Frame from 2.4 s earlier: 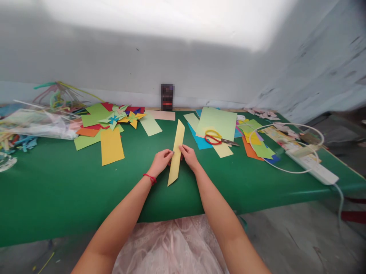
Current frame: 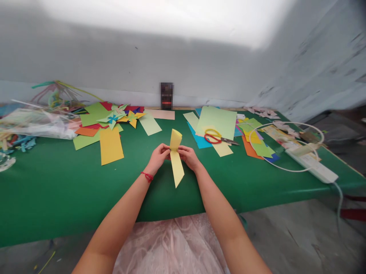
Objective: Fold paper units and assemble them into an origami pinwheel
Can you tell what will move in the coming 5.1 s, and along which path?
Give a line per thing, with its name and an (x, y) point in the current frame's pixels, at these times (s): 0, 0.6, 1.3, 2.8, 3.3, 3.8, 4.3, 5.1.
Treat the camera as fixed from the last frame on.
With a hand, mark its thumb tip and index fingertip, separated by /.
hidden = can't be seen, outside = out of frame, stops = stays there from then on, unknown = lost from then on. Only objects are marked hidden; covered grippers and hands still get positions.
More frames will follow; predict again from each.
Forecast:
left hand: (172, 150)/(170, 150) (172, 150)/(169, 150) (173, 151)/(171, 150) (172, 154)/(170, 152) (177, 154)/(177, 150) (177, 153)/(179, 150) (174, 150)/(175, 148) (174, 151)/(175, 149)

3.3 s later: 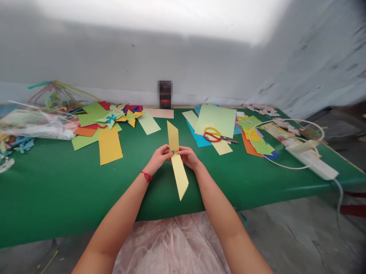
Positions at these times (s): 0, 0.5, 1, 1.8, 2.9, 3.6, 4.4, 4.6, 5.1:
pale yellow folded paper strip: (177, 160) (176, 157) (175, 154) (174, 154) (174, 151) (173, 150) (178, 144) (175, 147) (177, 138)

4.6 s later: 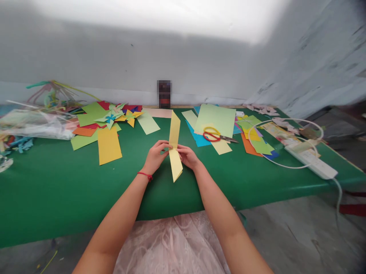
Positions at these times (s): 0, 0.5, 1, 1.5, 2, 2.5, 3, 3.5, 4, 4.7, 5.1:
pale yellow folded paper strip: (174, 147) (176, 138) (177, 136) (175, 135) (172, 135) (171, 135) (163, 141) (162, 144) (162, 145) (164, 143) (164, 143)
left hand: (171, 151)/(173, 148) (173, 152)/(173, 152) (171, 149)/(170, 150) (170, 147)/(166, 145) (169, 147)/(165, 142) (171, 148)/(169, 144) (171, 148)/(170, 145) (169, 146)/(168, 144) (168, 146)/(167, 144) (167, 143)/(170, 141) (167, 142)/(170, 142)
right hand: (177, 150)/(172, 147) (175, 147)/(174, 151) (173, 150)/(170, 151) (173, 150)/(169, 151) (176, 145)/(169, 151) (173, 147)/(171, 151) (168, 152)/(168, 157) (168, 155)/(167, 160) (165, 156)/(165, 160) (167, 154)/(166, 158) (168, 152)/(168, 157)

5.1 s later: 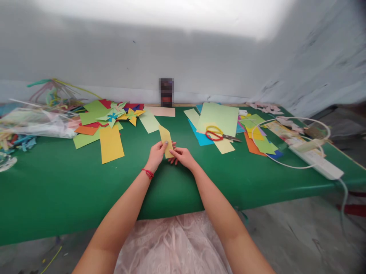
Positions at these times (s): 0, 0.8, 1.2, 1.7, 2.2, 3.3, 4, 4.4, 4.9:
pale yellow folded paper strip: (166, 142) (173, 149) (175, 147) (180, 142) (171, 149) (174, 147) (175, 152) (181, 145) (175, 134)
left hand: (169, 141)/(172, 141) (177, 149)/(179, 149) (178, 149)/(179, 148) (177, 151)/(179, 150) (171, 146)/(172, 144) (171, 147)/(171, 145) (171, 147)/(170, 147) (176, 152)/(176, 144) (174, 147)/(172, 148)
right hand: (170, 151)/(170, 157) (179, 144)/(177, 147) (180, 143)/(178, 145) (186, 139)/(183, 140) (176, 146)/(173, 143) (177, 147)/(177, 144) (179, 148)/(181, 146) (182, 147)/(184, 146) (181, 144)/(178, 143)

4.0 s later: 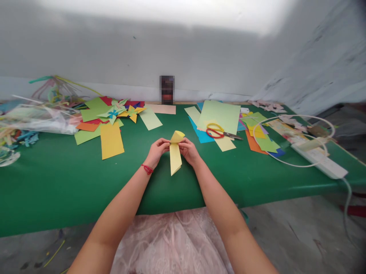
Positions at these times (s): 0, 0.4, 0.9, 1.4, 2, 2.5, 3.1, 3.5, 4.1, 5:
pale yellow folded paper strip: (175, 149) (181, 142) (174, 131) (179, 137) (181, 140) (179, 141) (176, 130) (177, 132) stops
left hand: (171, 144)/(170, 144) (176, 148)/(175, 141) (174, 144)/(172, 145) (179, 151)/(177, 152) (181, 150)/(179, 154) (177, 146)/(177, 146) (174, 128)/(173, 130) stops
right hand: (178, 144)/(181, 143) (181, 143)/(183, 143) (181, 140)/(177, 140) (179, 140)/(179, 146) (184, 136)/(180, 141) (181, 137)/(181, 144) (178, 127)/(181, 134) (177, 127)/(180, 134) (180, 125)/(179, 130) (180, 125)/(179, 128)

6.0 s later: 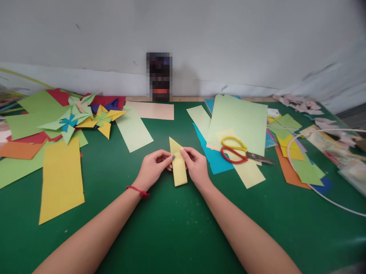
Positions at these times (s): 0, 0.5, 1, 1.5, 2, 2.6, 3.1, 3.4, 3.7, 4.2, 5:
pale yellow folded paper strip: (179, 164) (179, 164) (177, 169) (175, 172) (174, 174) (175, 168) (175, 169) (177, 172) stops
left hand: (175, 157)/(173, 158) (175, 157)/(173, 158) (174, 156)/(171, 155) (172, 156)/(170, 154) (165, 147)/(163, 153) (171, 155)/(169, 159) (171, 155)/(170, 159) (173, 157)/(171, 160) (168, 151)/(167, 154) (174, 156)/(172, 161) (172, 156)/(171, 163)
right hand: (182, 151)/(179, 152) (183, 152)/(179, 153) (179, 156)/(177, 159) (177, 158)/(176, 162) (175, 158)/(174, 163) (178, 155)/(176, 156) (176, 156)/(175, 156) (177, 156)/(175, 160) (175, 159)/(173, 163) (179, 156)/(176, 160) (178, 157)/(177, 161)

